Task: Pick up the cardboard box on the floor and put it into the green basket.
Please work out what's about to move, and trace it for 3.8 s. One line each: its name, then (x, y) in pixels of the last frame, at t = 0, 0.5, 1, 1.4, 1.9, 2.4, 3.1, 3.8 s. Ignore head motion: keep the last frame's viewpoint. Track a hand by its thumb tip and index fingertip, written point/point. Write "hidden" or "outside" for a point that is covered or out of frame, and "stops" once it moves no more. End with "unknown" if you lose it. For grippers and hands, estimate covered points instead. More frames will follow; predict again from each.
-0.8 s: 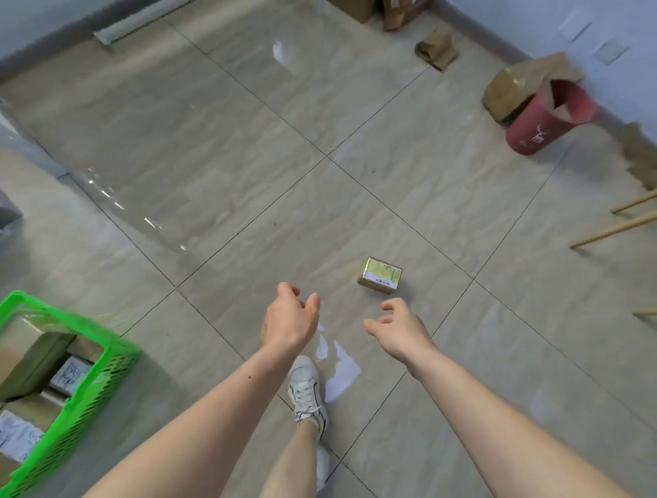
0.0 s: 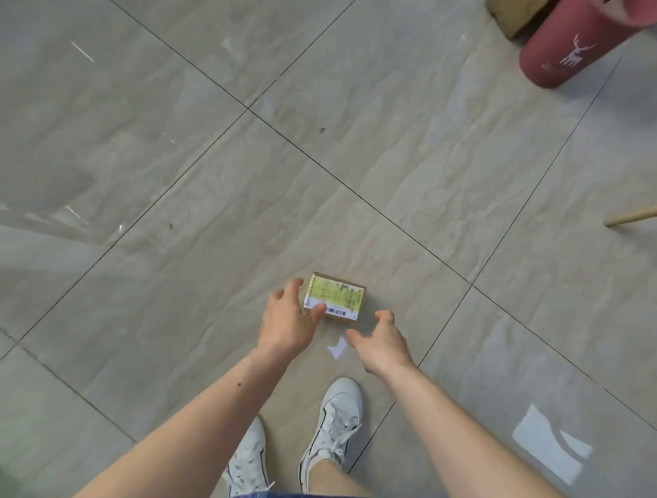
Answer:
small cardboard box with yellow label: (335, 297) (341, 300) (326, 292) (173, 307) outside hidden outside outside
left hand: (322, 301)/(300, 277) (328, 288)/(324, 271) (311, 287)/(290, 279) (161, 305)/(130, 302) outside unknown
right hand: (347, 328)/(374, 312) (341, 304)/(351, 308) (340, 285)/(353, 274) (200, 264)/(248, 209) outside unknown

